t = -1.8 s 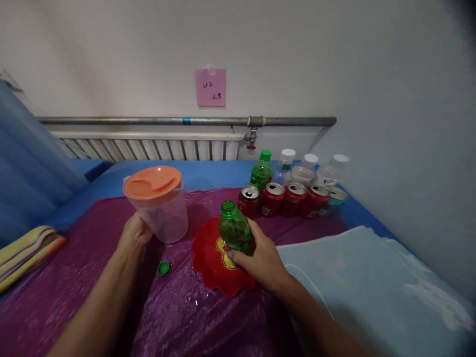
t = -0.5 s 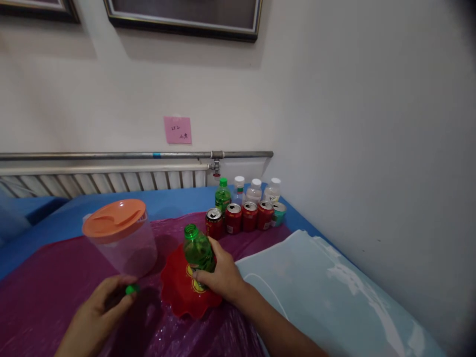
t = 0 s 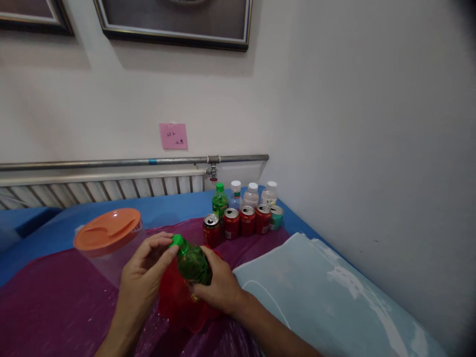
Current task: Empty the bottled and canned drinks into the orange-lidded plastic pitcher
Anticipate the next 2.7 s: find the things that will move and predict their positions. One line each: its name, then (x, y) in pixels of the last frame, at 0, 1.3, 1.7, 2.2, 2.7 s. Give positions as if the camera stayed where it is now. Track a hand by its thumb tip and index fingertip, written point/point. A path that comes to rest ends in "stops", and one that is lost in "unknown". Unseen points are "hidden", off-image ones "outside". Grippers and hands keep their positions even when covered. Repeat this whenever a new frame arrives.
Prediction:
green plastic bottle: (193, 264) (194, 266) (194, 259) (187, 223) (200, 212)
green bottle cap: (178, 241) (178, 243) (185, 236) (183, 194) (199, 191)
left hand: (178, 245)/(170, 242) (181, 255)/(178, 239) (194, 259)/(181, 233) (189, 206)/(178, 187) (202, 196)/(197, 186)
right hand: (194, 289)/(191, 252) (189, 285)/(189, 252) (189, 282)/(194, 246) (198, 268)/(210, 231) (201, 275)/(204, 240)

